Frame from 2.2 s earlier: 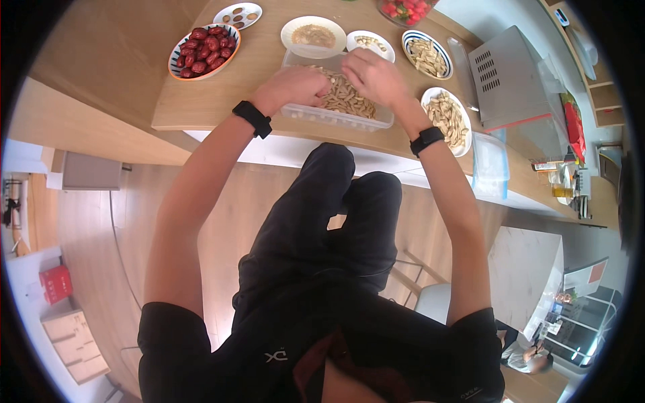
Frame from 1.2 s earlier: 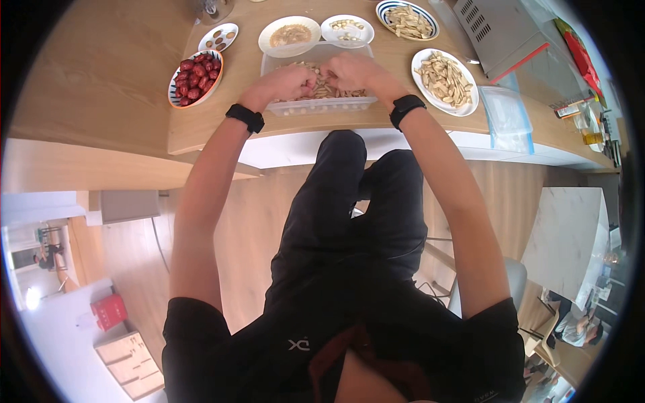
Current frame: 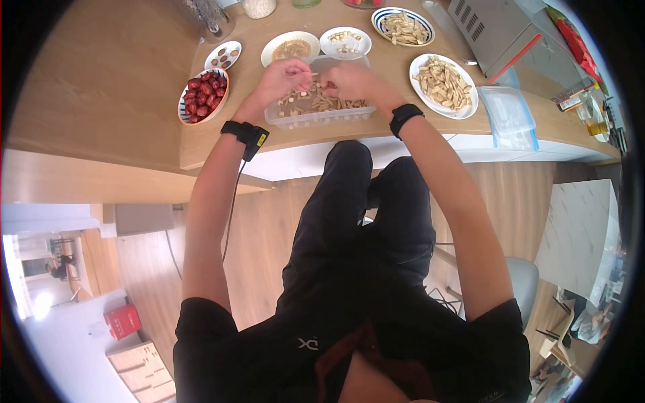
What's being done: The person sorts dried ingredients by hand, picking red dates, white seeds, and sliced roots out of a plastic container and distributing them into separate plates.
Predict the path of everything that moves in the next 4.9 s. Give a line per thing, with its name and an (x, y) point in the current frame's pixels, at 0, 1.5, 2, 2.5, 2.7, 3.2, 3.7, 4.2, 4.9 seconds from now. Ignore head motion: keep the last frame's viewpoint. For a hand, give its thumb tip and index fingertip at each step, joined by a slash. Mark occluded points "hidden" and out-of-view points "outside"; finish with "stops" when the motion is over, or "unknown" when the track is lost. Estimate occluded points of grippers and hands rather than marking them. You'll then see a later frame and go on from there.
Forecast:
small tan dried root piece: hidden hidden hidden (322, 83) (325, 86) (324, 85) (279, 32) hidden hidden
left hand: (307, 75)/(311, 74) (305, 100)/(305, 97) (308, 103)/(307, 99) (321, 93)/(320, 89) (321, 100)/(323, 92) (318, 97)/(318, 92) (282, 36)/(281, 34) (312, 107)/(315, 102) (318, 97)/(312, 94)

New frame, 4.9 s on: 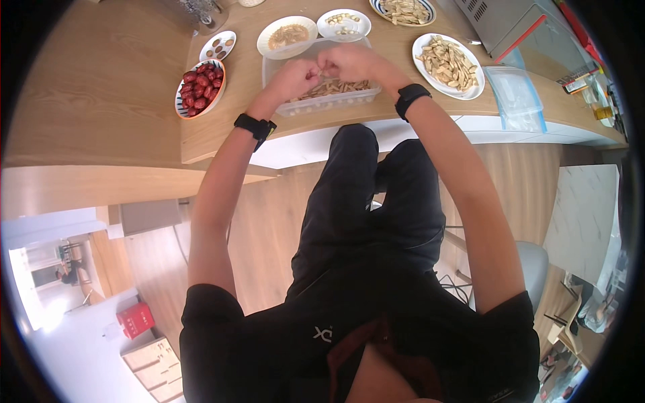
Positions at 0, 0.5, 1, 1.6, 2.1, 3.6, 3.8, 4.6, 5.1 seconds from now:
small tan dried root piece: hidden hidden (325, 66) (320, 65) (281, 35) hidden hidden hidden hidden
left hand: (318, 82)/(312, 79) (320, 86)/(316, 84) (326, 77)/(319, 70) (325, 71)/(323, 71) (285, 35)/(284, 35) (306, 80)/(299, 78) (304, 78)/(301, 75) (308, 70)/(309, 68) (307, 76)/(306, 73)
right hand: (329, 75)/(326, 69) (340, 80)/(339, 77) (333, 67)/(329, 66) (328, 66)/(323, 64) (329, 64)/(324, 62) (348, 79)/(349, 77) (347, 77)/(348, 75) (342, 71)/(344, 69) (340, 70)/(335, 66)

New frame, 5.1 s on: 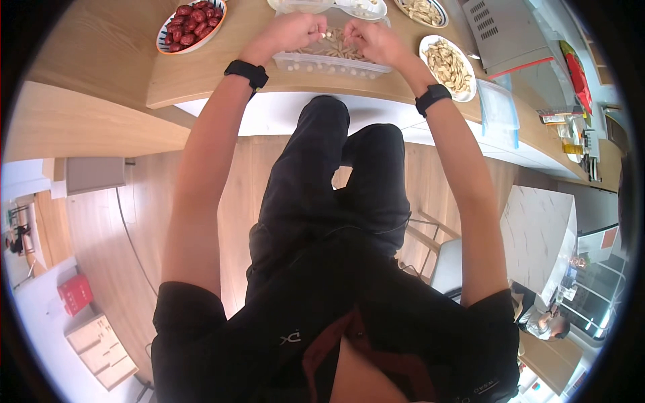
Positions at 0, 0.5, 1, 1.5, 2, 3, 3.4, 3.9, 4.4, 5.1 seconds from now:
pinch of white seeds: (329, 34) (329, 34) (328, 25) outside hidden hidden hidden hidden hidden hidden
left hand: (318, 35)/(318, 32) (320, 34)/(319, 29) (323, 24)/(324, 26) (320, 40)/(315, 41) (318, 44)/(315, 43) (310, 51)/(311, 47) (313, 45)/(309, 41) (327, 41)/(320, 37) (332, 37)/(331, 34) (333, 40)/(324, 43)
right hand: (354, 39)/(350, 35) (345, 45)/(348, 35) (324, 31)/(326, 14) outside (356, 8)/(353, 6) (343, 41)/(341, 40) (346, 37)/(340, 37) (346, 40)/(340, 38) (339, 35)/(338, 33) (341, 41)/(340, 35)

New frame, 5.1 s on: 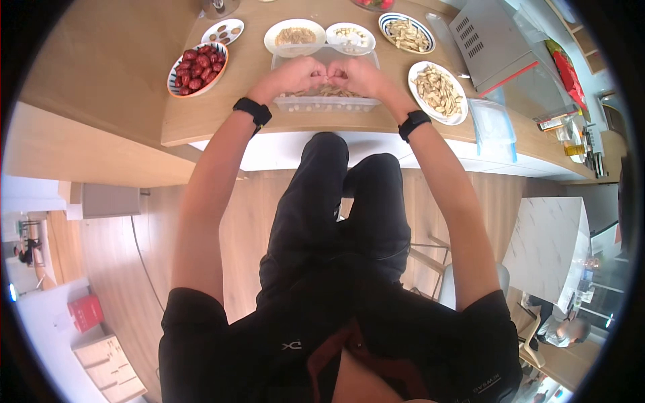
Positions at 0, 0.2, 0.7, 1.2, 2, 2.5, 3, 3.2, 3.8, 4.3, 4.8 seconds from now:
small tan dried root piece: (328, 75) (324, 63) (285, 19) hidden hidden hidden hidden hidden hidden hidden hidden
pinch of white seeds: hidden hidden hidden hidden (316, 96) (318, 86) (327, 74) (335, 56) (379, 32) hidden hidden
left hand: (325, 81)/(318, 84) (323, 64)/(316, 70) (287, 20)/(277, 22) (307, 96)/(313, 83) (305, 97)/(304, 92) (304, 89)/(304, 87) (303, 96)/(301, 90) (304, 94)/(302, 89) (305, 95)/(301, 90) (306, 93)/(302, 88) (305, 89)/(306, 86)
right hand: (332, 82)/(331, 76) (331, 82)/(330, 73) (336, 98)/(331, 91) (339, 92)/(340, 86) (324, 97)/(321, 94) (319, 87)/(321, 87) (323, 80)/(321, 77) (333, 60)/(329, 58) (374, 30)/(378, 37) (353, 28)/(352, 29) (324, 90)/(322, 85)

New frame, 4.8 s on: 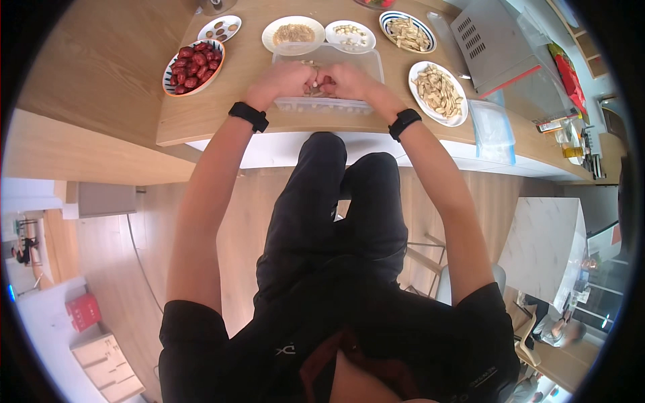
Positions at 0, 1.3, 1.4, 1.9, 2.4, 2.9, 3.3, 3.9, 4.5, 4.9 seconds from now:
pinch of white seeds: hidden hidden hidden hidden hidden hidden (330, 73) (324, 64) (370, 20) hidden
left hand: (303, 88)/(304, 85) (300, 77)/(319, 65) (300, 79)/(318, 67) (300, 80)/(312, 70) (308, 73)/(313, 68) (314, 73)/(316, 69) (317, 73)/(319, 68) (319, 71)/(324, 45) (313, 92)/(316, 85) (312, 90)/(316, 83)
right hand: (322, 89)/(321, 84) (350, 69)/(335, 65) (349, 72)/(336, 65) (339, 80)/(332, 74) (356, 74)/(355, 70) (342, 79)/(339, 77) (340, 82)/(338, 77) (325, 69)/(322, 62) (365, 20)/(367, 19) (358, 25)/(357, 23)

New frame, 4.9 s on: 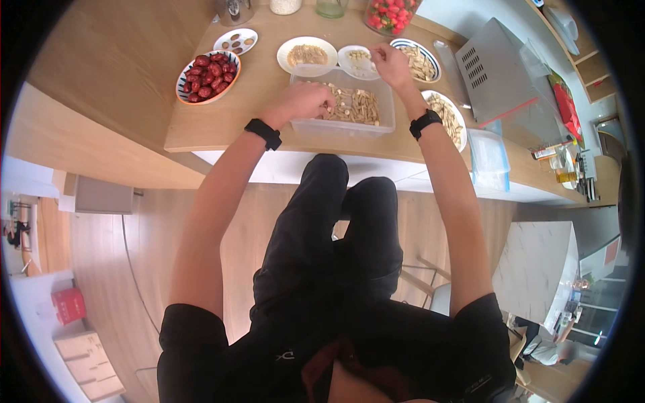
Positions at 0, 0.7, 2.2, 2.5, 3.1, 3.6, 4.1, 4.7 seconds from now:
pale dried root slice: hidden (384, 62) (399, 55) (412, 65) (405, 59) hidden hidden hidden
left hand: (322, 113)/(327, 106) (320, 112)/(327, 105) (320, 110)/(325, 106) (322, 107)/(319, 106) (323, 108)/(319, 107) (319, 110)/(323, 106) (318, 110)/(323, 108) (325, 101)/(326, 99)
right hand: (371, 53)/(370, 50) (389, 66)/(384, 61) (394, 63)/(397, 56) (411, 67)/(411, 66) (406, 58)/(401, 56) (349, 104)/(344, 93) (348, 103)/(347, 99) (345, 110)/(341, 99)

